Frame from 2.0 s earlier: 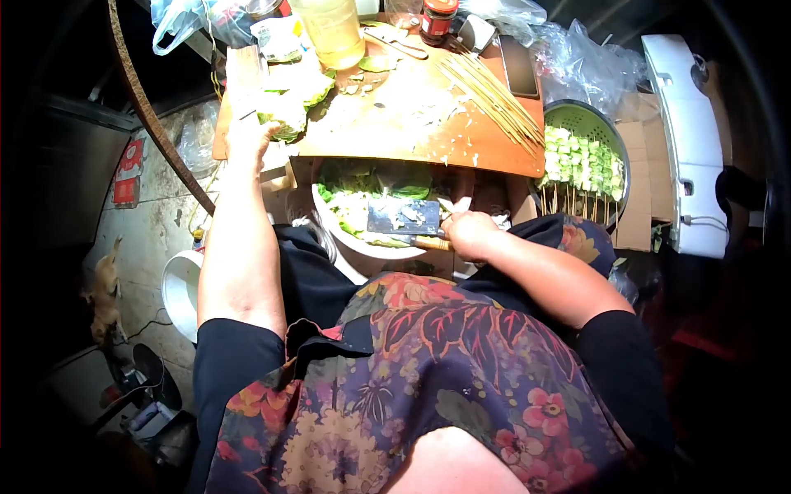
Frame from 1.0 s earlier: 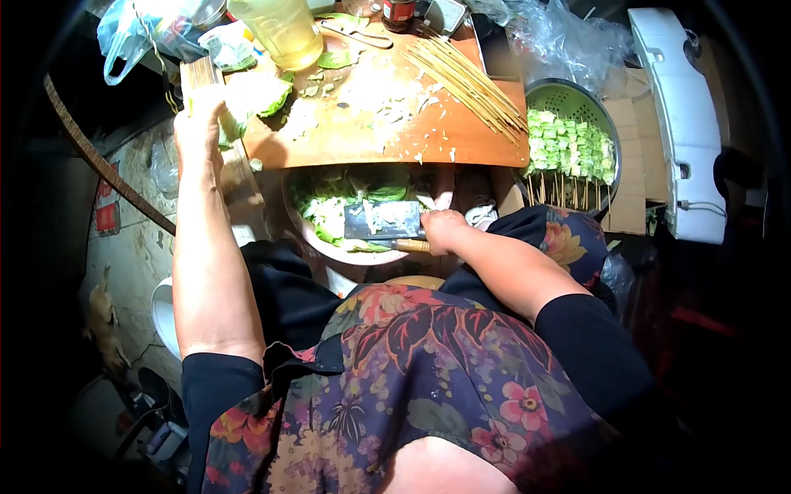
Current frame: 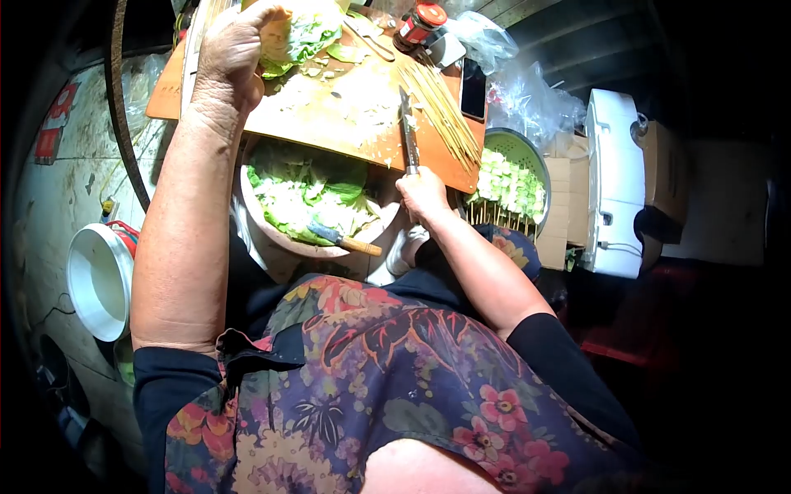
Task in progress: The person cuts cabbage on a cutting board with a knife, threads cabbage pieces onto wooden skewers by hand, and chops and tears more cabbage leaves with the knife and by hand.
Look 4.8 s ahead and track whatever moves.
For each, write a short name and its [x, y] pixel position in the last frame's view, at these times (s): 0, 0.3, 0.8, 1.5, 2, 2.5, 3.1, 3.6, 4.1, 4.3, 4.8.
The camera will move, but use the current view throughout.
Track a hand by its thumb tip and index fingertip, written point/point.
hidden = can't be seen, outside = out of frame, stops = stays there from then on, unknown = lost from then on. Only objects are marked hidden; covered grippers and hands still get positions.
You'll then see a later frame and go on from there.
cleaver with wooden handle: [408, 133] [361, 128] [373, 108] [323, 165] [408, 113] stops
cabbage wedge with green outer leaves: [300, 30] [295, 31] [298, 22] [311, 25] [352, 112] [356, 128] [344, 126] stops
left hand: [268, 12]/outside [265, 10]/[276, 1] [272, 7]/[278, 0] [292, 9]/[293, 9] [355, 104]/[353, 92] [351, 125]/[345, 99] [339, 133]/[331, 110] [336, 134]/[334, 112] [336, 133]/[336, 110] [340, 128]/[336, 109] [335, 113]/[335, 107]
right hand: [400, 182]/[404, 181] [373, 186]/[382, 176] [391, 158]/[396, 151] [381, 194]/[373, 174] [434, 154]/[437, 148] [391, 134]/[385, 118] [356, 122]/[355, 111] [353, 127]/[361, 111] stops

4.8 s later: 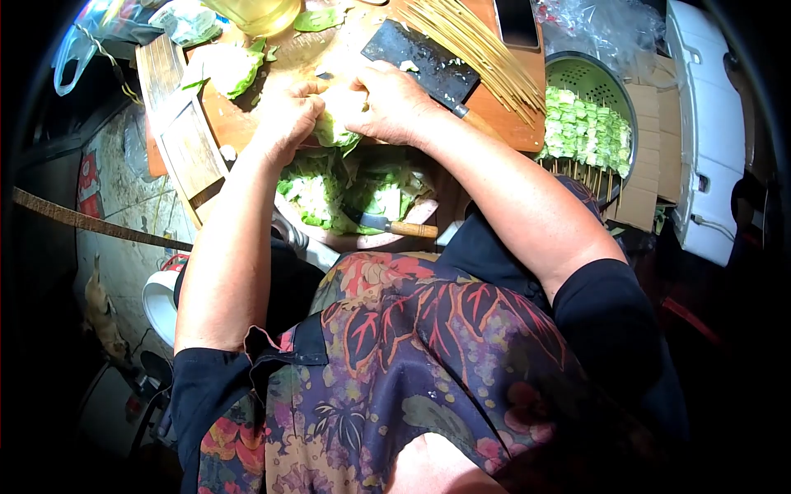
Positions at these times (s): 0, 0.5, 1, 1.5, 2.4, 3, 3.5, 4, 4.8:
cleaver with wooden handle: [426, 64] [426, 64] [426, 64] [426, 64] [426, 64] [426, 64] [426, 64] [426, 64] [386, 73]
cabbage wedge with green outer leaves: [340, 117] [346, 119] [343, 120] [345, 125] [344, 126] [346, 124] [290, 81] [275, 88] [275, 88]
left hand: [322, 105]/[327, 91] [334, 104]/[326, 95] [336, 117]/[327, 95] [333, 118]/[326, 93] [343, 122]/[335, 94] [337, 120]/[338, 102] [277, 77]/[262, 57] [353, 96]/[340, 97] [359, 78]/[352, 78]
right hand: [347, 118]/[355, 86] [348, 114]/[364, 93] [336, 115]/[338, 84] [353, 124]/[337, 102] [350, 117]/[347, 98] [370, 100]/[375, 84] [366, 108]/[361, 87] [379, 104]/[360, 65] [436, 130]/[432, 101]

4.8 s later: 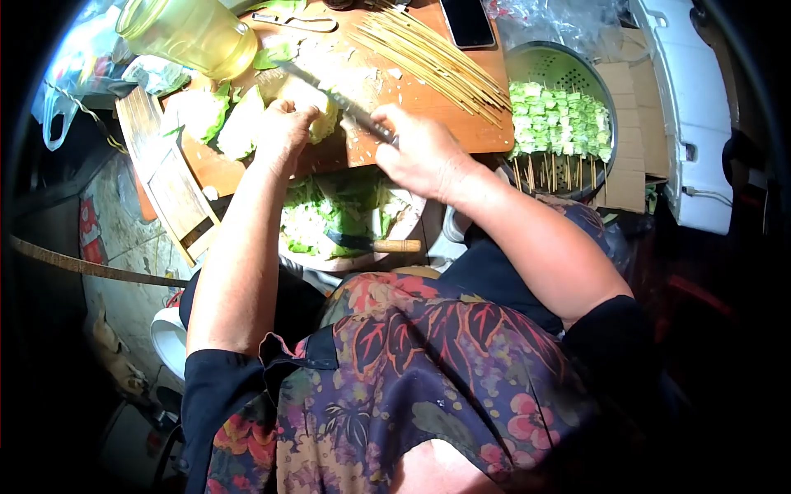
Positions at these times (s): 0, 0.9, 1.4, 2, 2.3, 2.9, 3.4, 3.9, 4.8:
cleaver with wooden handle: [339, 100] [336, 115] [326, 108] [318, 126] [319, 127] [310, 119] [306, 122] [308, 138] [305, 111]
pale inner cabbage chunk: [318, 115] [317, 117] [313, 119] [308, 127] [310, 128] [312, 128] [310, 149] [327, 164] [308, 140]
left hand: [317, 108]/[312, 108] [316, 103]/[311, 106] [308, 112]/[297, 112] [303, 119]/[299, 121] [303, 121]/[293, 119] [305, 120]/[293, 120] [299, 148]/[290, 151] [318, 158]/[325, 169] [294, 142]/[279, 143]
right hand: [390, 148]/[384, 120] [381, 154]/[383, 149] [371, 149]/[371, 140] [368, 166]/[364, 153] [373, 170]/[370, 159] [350, 152]/[355, 154] [349, 161]/[348, 156] [344, 188]/[346, 168] [344, 161]/[348, 152]

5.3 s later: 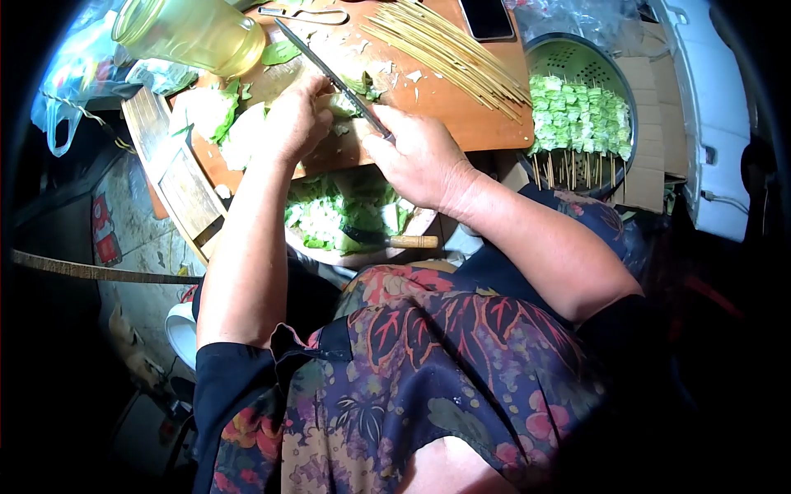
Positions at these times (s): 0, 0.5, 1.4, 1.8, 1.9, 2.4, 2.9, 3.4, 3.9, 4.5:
cleaver with wooden handle: [331, 77] [334, 93] [335, 82] [348, 71] [346, 71] [329, 84] [327, 107] [332, 101] [331, 96] [332, 88]
cabbage wedge with green outer leaves: [245, 136] [245, 136] [245, 136] [245, 136] [245, 136] [245, 136] [245, 136] [245, 136] [245, 136] [276, 132]
pale inner cabbage chunk: [339, 105] [319, 87] [324, 78] [329, 67] [325, 67] [283, 111] [321, 97] [326, 93] [329, 87] [336, 72]
left hand: [320, 109]/[327, 86] [320, 90]/[308, 82] [314, 92]/[308, 73] [319, 82]/[316, 60] [315, 85]/[312, 62] [296, 139]/[290, 124] [320, 106]/[305, 104] [322, 103]/[308, 95] [315, 96]/[302, 95] [266, 97]/[266, 85]
right hand: [372, 136]/[371, 123] [376, 141]/[377, 129] [371, 128]/[373, 120] [378, 116]/[384, 113] [376, 116]/[383, 113] [370, 137]/[376, 131] [378, 156]/[372, 136] [380, 151]/[386, 145] [377, 139]/[382, 141] [374, 138]/[374, 125]

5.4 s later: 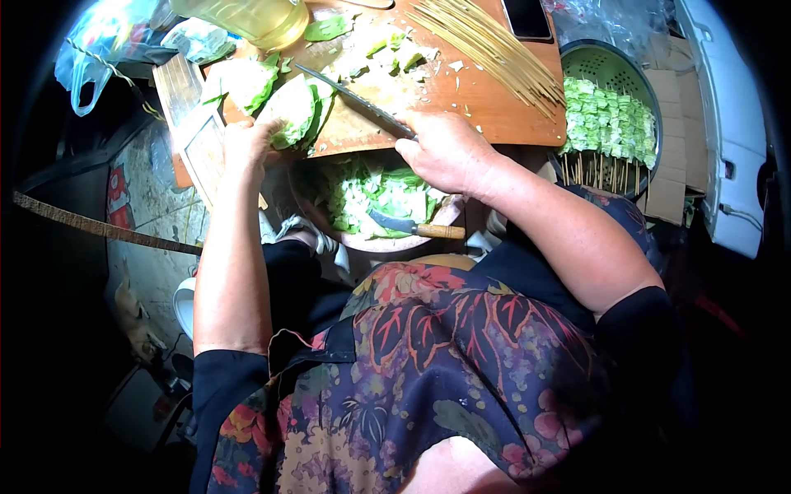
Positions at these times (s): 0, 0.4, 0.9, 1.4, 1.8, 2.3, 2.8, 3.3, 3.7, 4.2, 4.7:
cleaver with wooden handle: [356, 101] [357, 94] [353, 121] [328, 57] [360, 110] [371, 117] [365, 110] [378, 99] [349, 120] [350, 123] [333, 114]
cabbage wedge with green outer leaves: [294, 114] [301, 110] [257, 100] [286, 111] [328, 120] [348, 125] [348, 125] [333, 120] stops
loose green cabbage leaf: [321, 105] [326, 95] [313, 98] [313, 40] stops
left hand: [283, 119]/[274, 125] [281, 112]/[278, 116] [239, 111]/[231, 107] [268, 112]/[268, 111] [319, 125]/[301, 106] [339, 117]/[337, 95] [338, 123]/[333, 100] [321, 121]/[303, 99] [322, 117]/[303, 103] [320, 116]/[305, 105] [316, 119]/[298, 103]
right hand: [408, 141]/[411, 136] [408, 137]/[411, 130] [404, 154]/[403, 149] [353, 106]/[362, 102] [387, 145]/[389, 131] [418, 169]/[425, 156] [415, 156]/[419, 150] [427, 139]/[427, 129] [408, 166]/[398, 145] [405, 166]/[408, 156] [379, 152]/[387, 147]

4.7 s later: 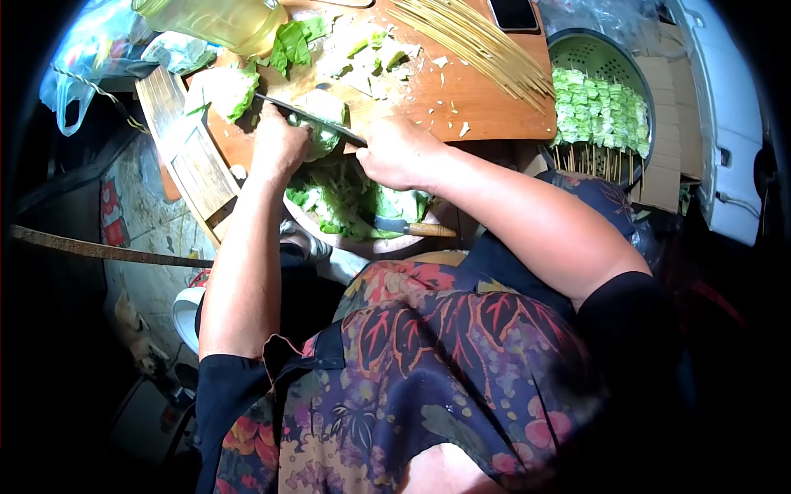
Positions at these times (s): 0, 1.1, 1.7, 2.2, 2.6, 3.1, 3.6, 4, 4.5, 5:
cleaver with wooden handle: [314, 120] [345, 121] [342, 121] [339, 125] [345, 127] [337, 104] [349, 75] [361, 58] [369, 52] [375, 47]
cabbage wedge with green outer leaves: [319, 125] [259, 139] stops
cut strip of cabbage: hidden [335, 116] [334, 112] [331, 125] [329, 128] [332, 118] [337, 120] [346, 101] [357, 102] [357, 82]
left hand: [299, 125]/[281, 109] [325, 118]/[318, 115] [327, 110]/[317, 109] [316, 121]/[310, 122] [312, 122]/[305, 123] [322, 118]/[313, 109] [328, 117]/[320, 116] [339, 97]/[335, 94] [346, 99]/[339, 100] [341, 77]/[343, 81]
right hand: [363, 156]/[371, 150] [397, 171]/[396, 154] [398, 163]/[403, 155] [394, 169]/[391, 152] [395, 168]/[396, 166] [387, 155]/[385, 151] [394, 129]/[391, 125] [407, 120]/[407, 119] [412, 118]/[416, 113] [417, 117]/[419, 108]

